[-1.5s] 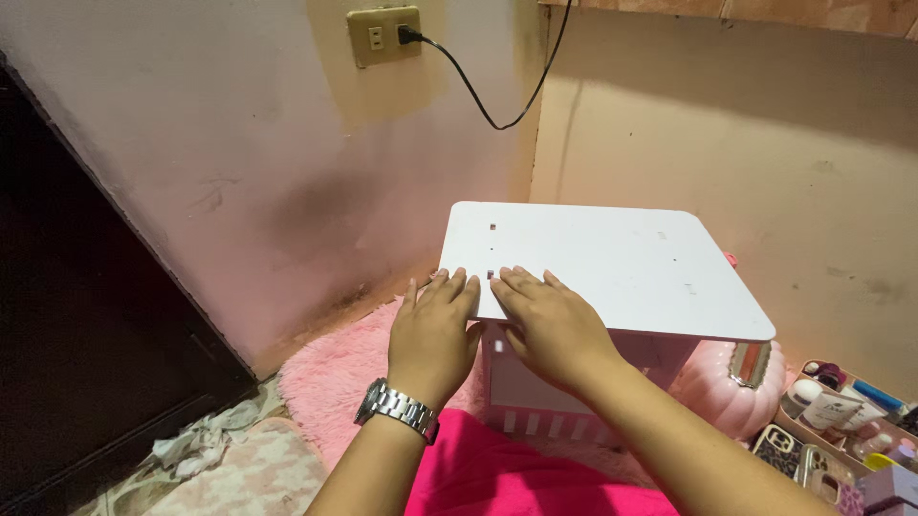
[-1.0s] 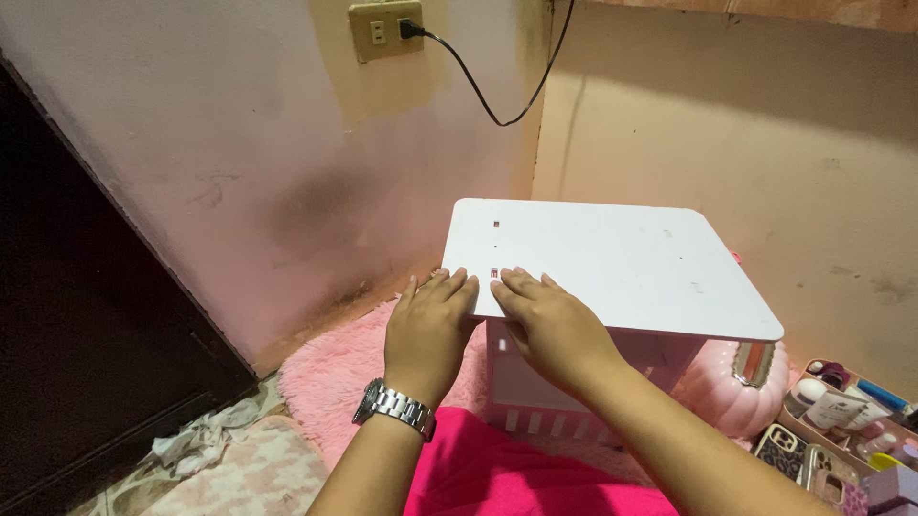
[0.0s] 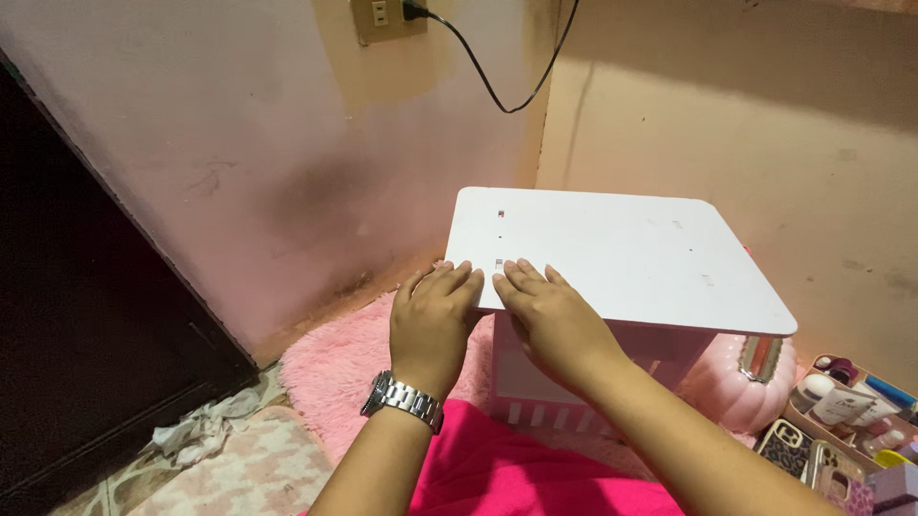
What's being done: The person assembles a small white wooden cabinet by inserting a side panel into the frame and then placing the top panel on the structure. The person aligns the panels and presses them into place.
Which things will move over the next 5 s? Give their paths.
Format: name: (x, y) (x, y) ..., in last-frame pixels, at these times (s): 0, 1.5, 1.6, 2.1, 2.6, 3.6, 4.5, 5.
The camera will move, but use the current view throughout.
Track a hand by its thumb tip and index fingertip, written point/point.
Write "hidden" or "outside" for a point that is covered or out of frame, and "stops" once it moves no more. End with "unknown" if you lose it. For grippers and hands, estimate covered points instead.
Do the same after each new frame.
white cabinet top panel: (615, 257) (609, 256) (610, 256) (607, 257) (606, 258) (595, 262) (597, 264) (600, 271)
left hand: (477, 300)/(478, 273) (476, 288)/(482, 263) (474, 295)/(482, 267) (476, 277)/(474, 280) (474, 229)/(457, 205) (482, 208)/(476, 222) (480, 212)/(464, 195) (480, 218)/(464, 201)
right hand: (514, 310)/(499, 278) (517, 312)/(497, 277) (517, 312)/(497, 277) (513, 327)/(490, 278) (514, 251)/(521, 221) (495, 239)/(506, 215) (495, 243)/(507, 216) (498, 251)/(508, 220)

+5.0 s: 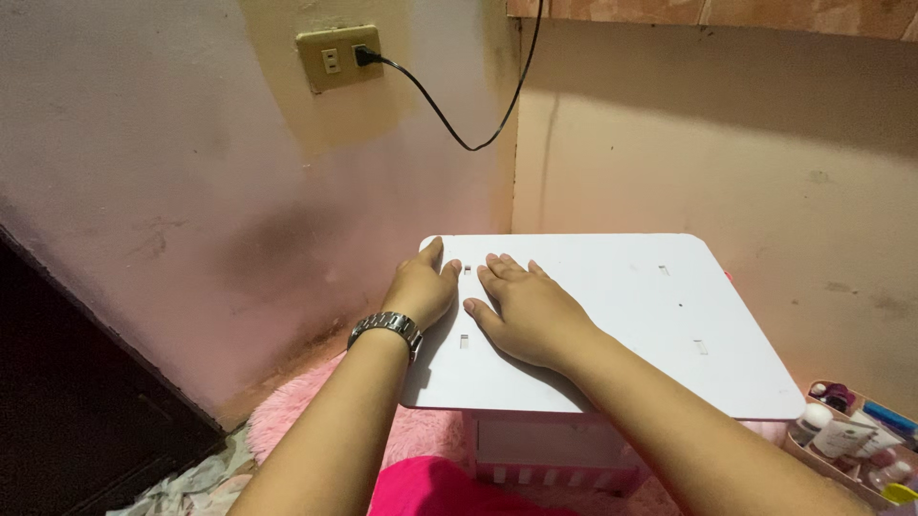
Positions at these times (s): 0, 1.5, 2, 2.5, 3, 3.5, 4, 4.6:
white cabinet top panel: (588, 318) (582, 321) (587, 309) (586, 308) (569, 305) (562, 301) (575, 297) (563, 292)
white slatted cabinet frame: (549, 450) (549, 450) (549, 450) (549, 450) (549, 450) (549, 450) (549, 450) (563, 432)
left hand: (452, 265)/(436, 244) (453, 270)/(438, 273) (474, 293)/(474, 283) (479, 294)/(474, 265) (468, 297)/(472, 265) (467, 289)/(469, 269) (456, 283)/(446, 267) (455, 398)/(447, 365)
right hand: (471, 305)/(483, 266) (471, 309)/(483, 271) (483, 292)/(481, 259) (491, 287)/(491, 259) (580, 292)/(587, 257) (682, 300)/(684, 266) (760, 311)/(736, 314) (686, 379)/(670, 379)

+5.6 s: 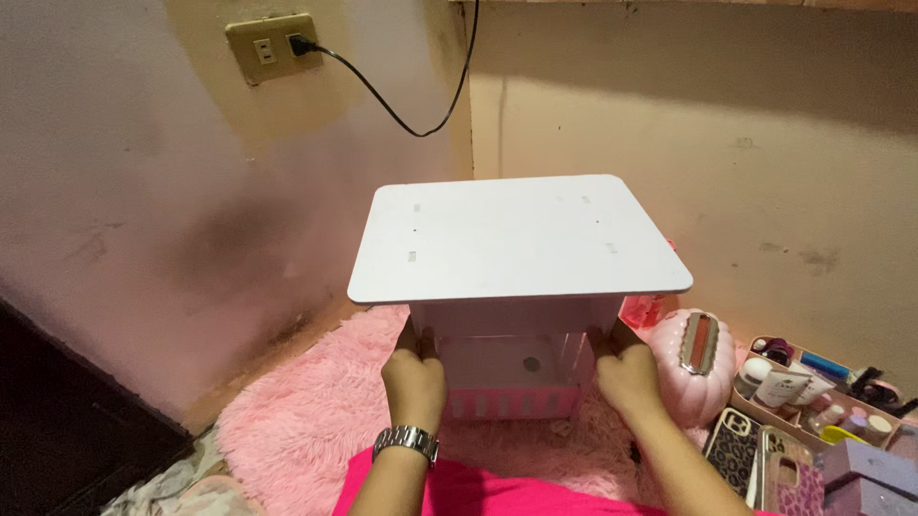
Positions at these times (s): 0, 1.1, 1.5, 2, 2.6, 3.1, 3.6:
left hand: (427, 331)/(423, 321) (428, 319)/(407, 303) (443, 326)/(423, 310) (489, 307)/(479, 274) (473, 286)/(470, 257) (410, 289)/(402, 258) (366, 288)/(345, 267)
right hand: (594, 332)/(594, 320) (587, 310)/(592, 292) (589, 316)/(597, 289) (573, 303)/(580, 270) (496, 304)/(497, 258) (566, 302)/(566, 248) (616, 301)/(654, 239)

